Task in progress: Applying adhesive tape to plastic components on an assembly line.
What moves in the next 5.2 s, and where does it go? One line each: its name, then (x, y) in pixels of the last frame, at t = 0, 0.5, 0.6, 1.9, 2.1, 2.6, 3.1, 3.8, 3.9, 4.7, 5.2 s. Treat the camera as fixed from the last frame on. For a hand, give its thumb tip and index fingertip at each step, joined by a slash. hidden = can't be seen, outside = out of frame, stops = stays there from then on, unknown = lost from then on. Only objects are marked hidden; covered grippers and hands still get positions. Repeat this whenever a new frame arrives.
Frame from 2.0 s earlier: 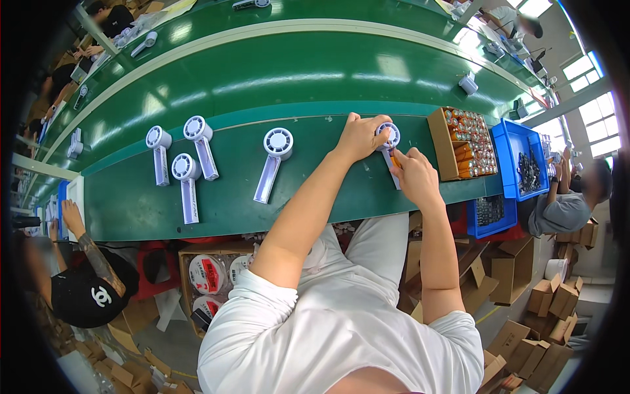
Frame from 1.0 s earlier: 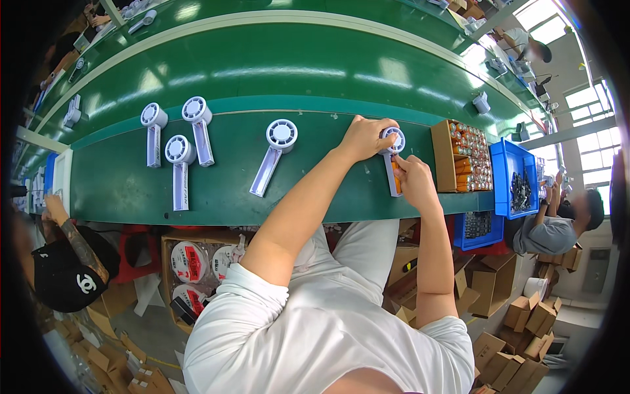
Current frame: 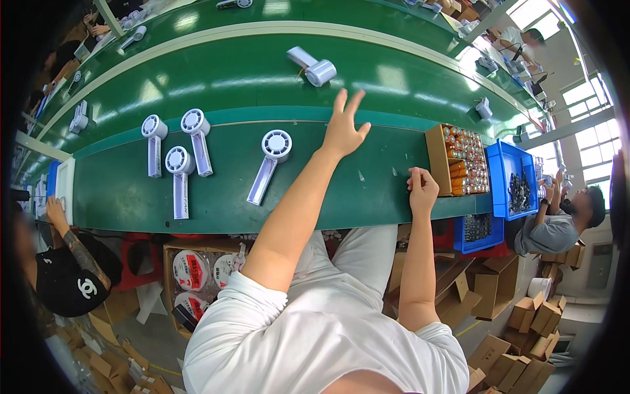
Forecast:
lavender handheld fan body: (271, 161) (271, 161) (271, 161) (271, 161) (271, 161) (350, 163) stops
orange battery with wire: hidden hidden hidden (402, 160) (393, 157) (406, 161) (412, 210) (389, 263) (392, 264) (393, 254) (369, 259)
white adhesive tape roll: hidden (304, 260) (304, 260) (304, 260) (304, 260) (304, 260) (292, 252) (356, 242) (346, 233) (355, 238) (353, 233)
left hand: (366, 123)/(353, 91) (366, 129)/(368, 127) (365, 128)/(367, 128) (370, 149)/(371, 127) (284, 153)/(287, 119) (351, 167)/(339, 132) (303, 273)/(304, 244) (361, 267)/(351, 221) (355, 258)/(333, 208) (362, 268)/(340, 208) (355, 252)/(336, 201)
right hand: (415, 168)/(408, 171) (457, 147)/(458, 148) (453, 141)/(456, 142) (400, 157)/(408, 150) (391, 154)/(397, 145) (401, 158)/(403, 153) (404, 208)/(411, 201) (369, 251)/(367, 246) (371, 251)/(370, 245) (371, 251)/(372, 259) (348, 255)/(354, 259)

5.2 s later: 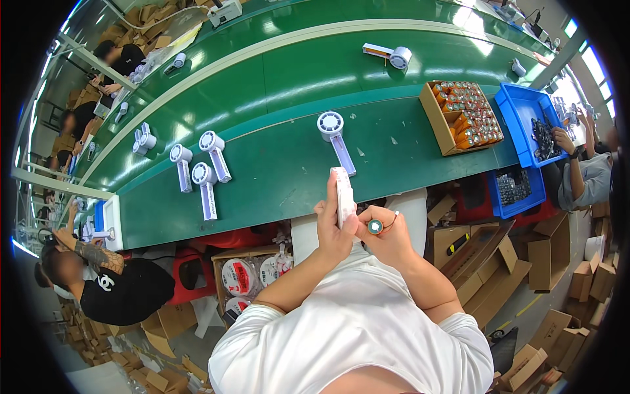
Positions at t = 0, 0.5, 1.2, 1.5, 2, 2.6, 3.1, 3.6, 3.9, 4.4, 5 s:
orange battery with wire: (375, 227) (375, 238) (381, 223) (399, 205) (374, 239) (383, 217) (379, 212) (405, 186) (442, 155) (408, 147) (410, 151)
white adhesive tape roll: (343, 198) (302, 183) (314, 187) (315, 188) (359, 205) (336, 187) (344, 192) (361, 208) (361, 223) (321, 239) (323, 241)
white tape backing strip with red print: hidden (339, 209) (344, 236) hidden hidden hidden hidden hidden hidden hidden hidden
left hand: (353, 218)/(331, 175) (300, 184)/(288, 157) (305, 189)/(300, 162) (320, 194)/(306, 167) (342, 189)/(364, 178) (349, 198)/(329, 163) (367, 215)/(352, 175) (382, 237)/(377, 196) (372, 251)/(377, 213) (339, 256)/(335, 243) (334, 144)/(337, 143)
right hand: (353, 225)/(360, 228) (362, 235)/(366, 229) (359, 226)/(365, 211) (388, 214)/(392, 194) (372, 236)/(363, 231) (381, 219)/(379, 203) (377, 213)/(381, 196) (401, 189)/(411, 174) (444, 155)/(445, 149) (411, 144)/(411, 137) (414, 148)/(414, 140)

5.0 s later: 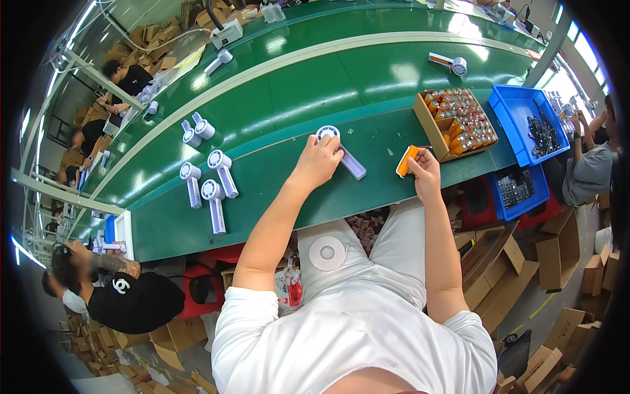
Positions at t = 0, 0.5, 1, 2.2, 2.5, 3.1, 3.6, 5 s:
lavender handheld fan body: (340, 151) (340, 146) (320, 153) (260, 120) (291, 91) (338, 58) stops
orange battery with wire: (407, 161) (399, 157) (357, 161) (251, 116) (282, 79) (341, 48) stops
lavender handheld fan body: (204, 127) (204, 127) (204, 127) (204, 127) (204, 127) (240, 104) (354, 146) (354, 141)
lavender handheld fan body: (190, 136) (190, 136) (190, 136) (190, 136) (190, 136) (220, 112) (347, 123) (284, 165)
left hand: (334, 158)/(338, 157) (344, 145)/(341, 135) (339, 143)/(344, 133) (317, 122)/(303, 111) (334, 114)/(318, 95) (256, 115)/(234, 109) (333, 178)/(341, 148) (342, 266)/(338, 247)
right hand: (410, 157)/(410, 150) (408, 159)/(410, 151) (389, 168)/(392, 152) (400, 143)/(400, 139) (395, 143)/(398, 146) (395, 141)/(396, 145) (397, 138)/(402, 129) (459, 140)/(465, 138)

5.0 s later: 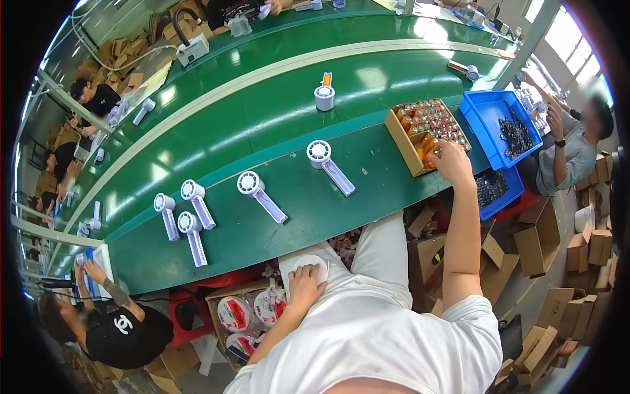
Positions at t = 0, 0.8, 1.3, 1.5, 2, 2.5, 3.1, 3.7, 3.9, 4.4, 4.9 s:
white adhesive tape roll: (309, 272) (317, 263) (361, 225) (338, 219) (335, 220) (315, 215) (317, 216) (321, 217) (315, 219) (345, 240) (330, 262)
orange battery with wire: hidden (420, 114) (362, 218) (353, 213) (375, 224) (364, 236) (360, 256) (356, 237) (366, 241) (379, 202) (387, 166)
left hand: (325, 284)/(319, 266) (328, 275)/(305, 239) (348, 223)/(354, 199) (352, 224)/(340, 196) (360, 246)/(337, 210) (325, 229)/(300, 196) (311, 223)/(305, 190) (347, 239)/(342, 209) (343, 234)/(326, 203) (370, 262)/(358, 226) (343, 285)/(341, 262)
right hand: (433, 153)/(439, 149) (433, 101)/(435, 104) (381, 181)/(378, 176) (371, 208)/(368, 194) (357, 225)/(363, 228) (351, 242)/(356, 237) (356, 256)/(351, 252) (354, 240)/(355, 222) (364, 242)/(366, 225) (378, 207)/(382, 189) (392, 162)/(386, 158)

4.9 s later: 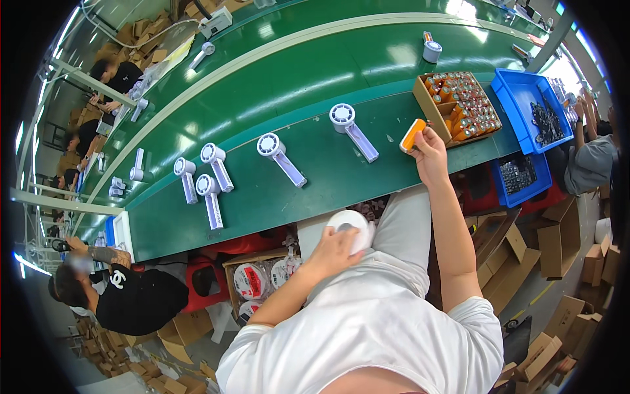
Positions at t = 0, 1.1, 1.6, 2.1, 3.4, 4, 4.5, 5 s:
white adhesive tape roll: (348, 231) (327, 241) stops
lavender handheld fan body: (350, 129) (357, 133) (359, 137) (362, 139) (410, 55) stops
orange battery with wire: (413, 135) (407, 143) (404, 147) (373, 147) hidden hidden hidden hidden
orange battery with wire: hidden hidden hidden hidden hidden (432, 103) (395, 139) (401, 134)
left hand: (361, 257)/(360, 233) (358, 122)/(356, 114) (355, 117)/(355, 111) (361, 122)/(361, 115) (351, 117)/(350, 103) (364, 118)/(369, 110) (395, 158)/(394, 154) (345, 243)/(333, 224)
right hand: (419, 131)/(413, 127) (411, 140)/(405, 128) (405, 146)/(405, 128) (373, 155)/(372, 137) (440, 98)/(451, 102) (444, 88)/(442, 84) (400, 135)/(398, 123) (404, 130)/(399, 123)

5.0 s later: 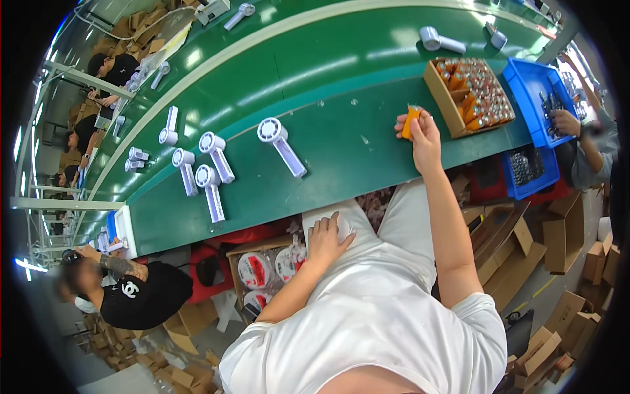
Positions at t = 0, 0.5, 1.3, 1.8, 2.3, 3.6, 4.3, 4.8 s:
white adhesive tape roll: (332, 229) (353, 217) (341, 191) (345, 191) (365, 211) (334, 233) stops
lavender handheld fan body: (280, 144) (280, 144) (280, 144) (280, 144) (280, 144) (336, 119) (343, 121) (349, 122)
orange battery with wire: (411, 122) (415, 191) (390, 197) (408, 180) (433, 132) (418, 130) (418, 131) (384, 136)
left hand: (351, 234)/(339, 214) (367, 238)/(343, 198) (362, 210)/(329, 171) (368, 219)/(353, 181) (377, 239)/(383, 207) (343, 131)/(336, 115) (344, 130)/(338, 121) (340, 104)/(342, 94)
right hand: (414, 118)/(409, 110) (393, 187)/(392, 190) (385, 209)/(386, 190) (405, 180)/(407, 176) (435, 129)/(430, 129) (421, 125)/(421, 121) (421, 127)/(421, 122) (383, 134)/(387, 115)

